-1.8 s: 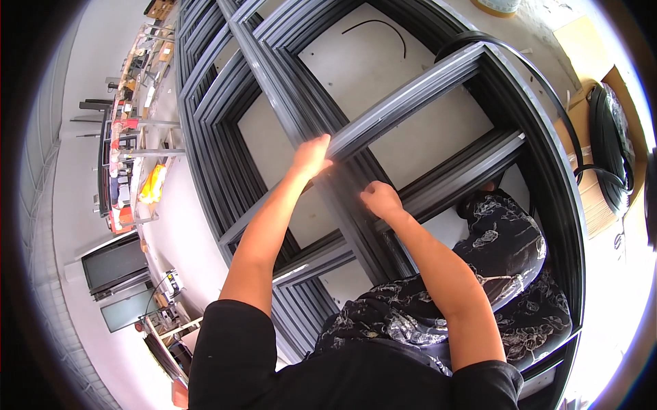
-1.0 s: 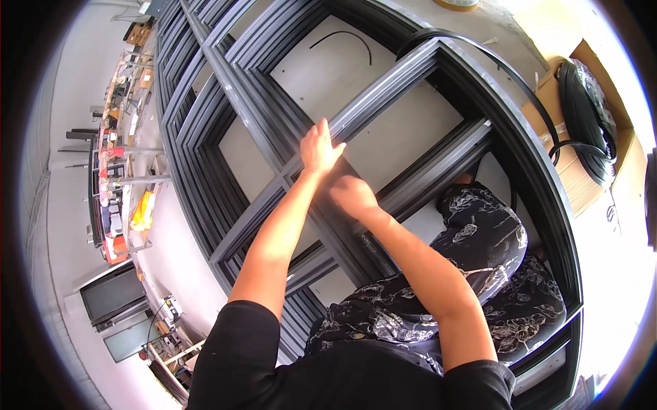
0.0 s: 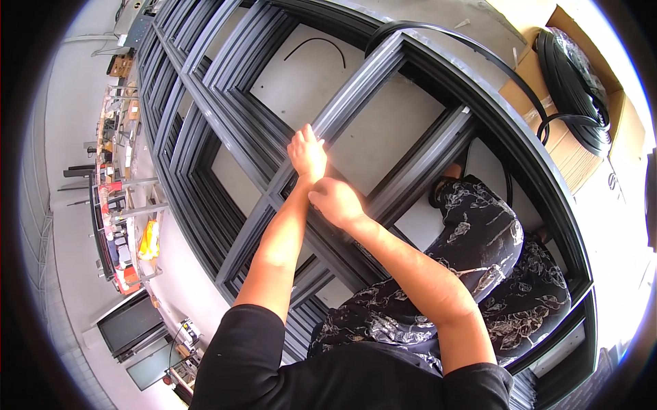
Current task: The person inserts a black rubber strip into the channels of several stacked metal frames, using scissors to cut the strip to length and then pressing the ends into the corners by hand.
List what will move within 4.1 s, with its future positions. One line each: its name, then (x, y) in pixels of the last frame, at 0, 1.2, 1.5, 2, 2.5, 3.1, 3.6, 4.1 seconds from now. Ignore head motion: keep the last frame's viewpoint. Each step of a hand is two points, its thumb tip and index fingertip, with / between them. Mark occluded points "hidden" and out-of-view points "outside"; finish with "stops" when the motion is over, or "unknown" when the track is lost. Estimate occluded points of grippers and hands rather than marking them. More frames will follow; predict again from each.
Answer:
scissors with yellow and orange handles: hidden hidden hidden hidden hidden outside (471, 383) (471, 383)
short black rubber strip: hidden (463, 269) (461, 271) (481, 227) (481, 237) (541, 306) (562, 307) (535, 346)
left hand: (322, 141)/(307, 124) (307, 141)/(289, 137) (302, 144)/(284, 140) (305, 136)/(285, 138) (310, 129)/(289, 125) (538, 323)/(546, 305) (550, 322)/(552, 316) (535, 353)/(529, 349)
right hand: (313, 194)/(317, 195) (446, 243)/(445, 244) (447, 250)/(447, 252) (475, 229)/(483, 227) (483, 220)/(488, 218) (516, 306)/(525, 300) (462, 375)/(477, 381) (463, 374)/(471, 373)

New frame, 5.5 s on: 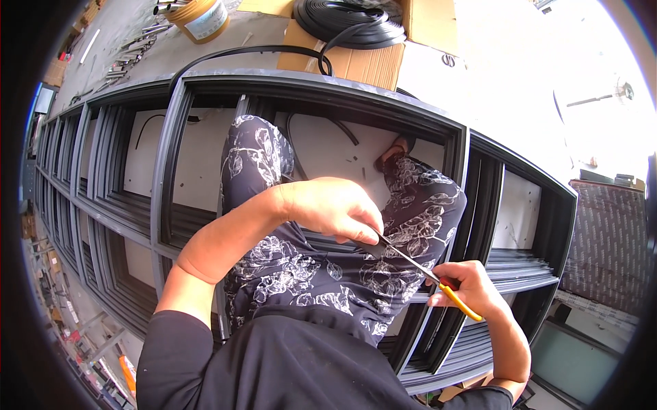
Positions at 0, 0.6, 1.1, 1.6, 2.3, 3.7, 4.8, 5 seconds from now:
scissors with yellow and orange handles: (436, 281) (440, 257) (393, 238) (363, 243) (379, 282) (407, 286) (392, 209) (426, 211)
short black rubber strip: (370, 236) (374, 257) (349, 252) (343, 204) (334, 184) (348, 210) (394, 114) (397, 72)
left hand: (377, 243)/(376, 239) (372, 260)/(367, 248) (369, 256)/(369, 250) (352, 213)/(363, 235) (348, 228)/(335, 230) (362, 237)/(352, 252) outside/(436, 15) (449, 35)/(455, 55)
right hand: (423, 306)/(431, 280) (421, 273)/(422, 254) (375, 252)/(374, 239) (343, 248)/(349, 234) (377, 307)/(377, 284) (404, 306)/(408, 283) (365, 201)/(378, 185) (396, 206)/(408, 185)

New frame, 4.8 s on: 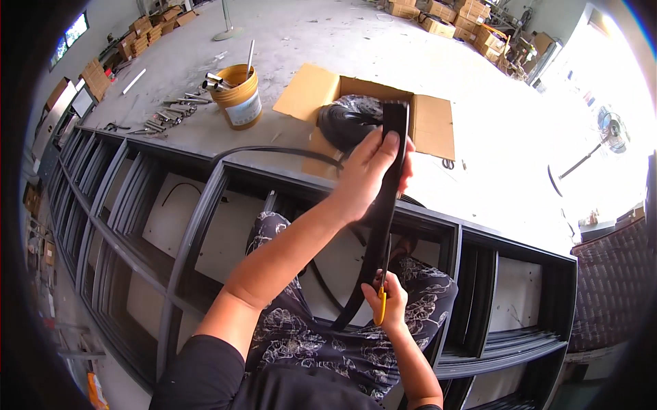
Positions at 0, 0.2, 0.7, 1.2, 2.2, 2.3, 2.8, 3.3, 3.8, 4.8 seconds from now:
scissors with yellow and orange handles: (383, 287) (407, 288) (440, 304) (427, 308) (423, 314) (430, 304) (425, 289) (419, 300) (451, 280) (447, 381)
short black rubber strip: (382, 220) (385, 193) (406, 234) (370, 263) (369, 270) (370, 252) (387, 228) (381, 240) (368, 276) (362, 261)
left hand: (395, 134)/(412, 149) (416, 166)/(424, 176) (410, 242)/(410, 236) (367, 269)/(370, 263) (366, 275)/(366, 271) (373, 260)/(373, 258) (396, 234)/(397, 223) (389, 244)/(391, 250) (395, 264)/(395, 274) (377, 238)/(377, 249)
right hand: (365, 286)/(376, 275) (389, 290)/(400, 274) (425, 314)/(428, 289) (414, 334)/(422, 302) (412, 333)/(424, 308) (416, 322)/(431, 302) (400, 300)/(424, 278) (395, 307)/(416, 294) (432, 279)/(433, 275) (451, 374)/(449, 380)

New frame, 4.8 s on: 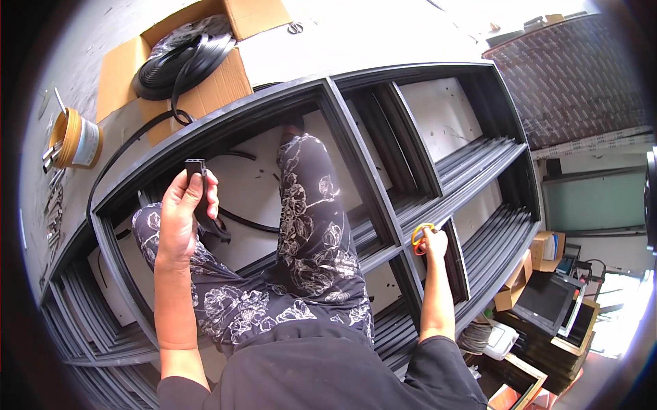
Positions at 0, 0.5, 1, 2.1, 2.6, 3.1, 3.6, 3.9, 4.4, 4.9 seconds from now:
scissors with yellow and orange handles: (425, 236) (418, 237) (408, 228) stops
short black rubber strip: (202, 210) (204, 211) (274, 207) (340, 199) (358, 169) (356, 171) (358, 172) (357, 174) (359, 169) (360, 176)
left hand: (196, 174)/(210, 183) (194, 170)/(210, 179) (420, 351)/(402, 313) (336, 144)/(323, 123) (347, 143)/(333, 122) (353, 129)/(334, 125) (353, 131)/(332, 119) (347, 125)/(338, 125) (357, 162)/(349, 158) (358, 153)/(353, 155)
right hand: (425, 226)/(427, 232) (418, 234)/(428, 235) (321, 134)/(287, 151) (357, 157)/(361, 151) (334, 109)/(347, 98) (331, 109)/(347, 97) (334, 105)/(349, 101) (334, 111)/(349, 104) (338, 114)/(349, 106) (337, 119)/(352, 115)

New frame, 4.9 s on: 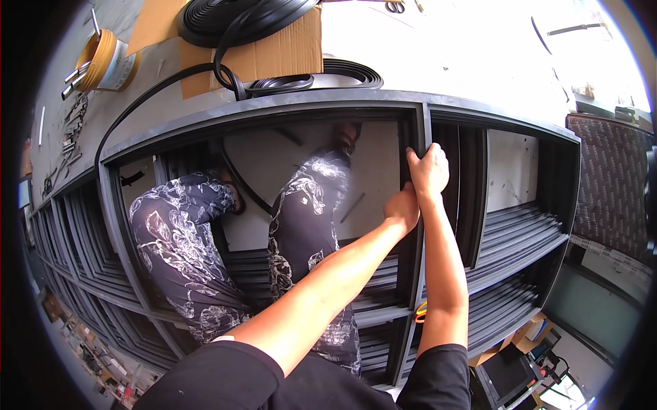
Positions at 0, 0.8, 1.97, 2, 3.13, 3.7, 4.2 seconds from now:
left hand: (417, 198)/(409, 196) (405, 195)/(399, 189) (418, 244)/(410, 240) (413, 245)/(409, 237) (364, 203)/(376, 194) (138, 224)/(133, 212) (137, 223)/(135, 210)
right hand: (410, 150)/(429, 154) (405, 152)/(423, 151) (411, 198)/(430, 188) (409, 199)/(429, 189) (408, 239)/(427, 228) (412, 249)/(429, 238) (410, 202)/(428, 200)

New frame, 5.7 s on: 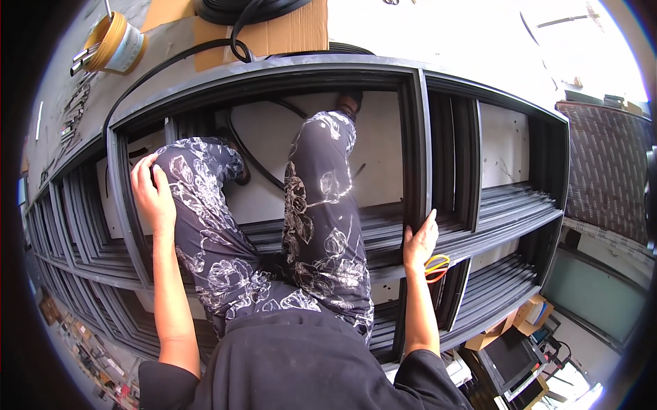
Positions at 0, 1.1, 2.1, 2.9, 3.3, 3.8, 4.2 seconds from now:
short black rubber strip: (413, 190) (411, 194) (412, 189) (414, 194) (415, 192) (415, 184) (418, 177)
right hand: (409, 228)/(437, 211) (408, 227)/(436, 213) (410, 216)/(436, 199) (412, 230)/(435, 223) (413, 220)/(432, 217) (414, 212)/(429, 218) (416, 212)/(429, 212)

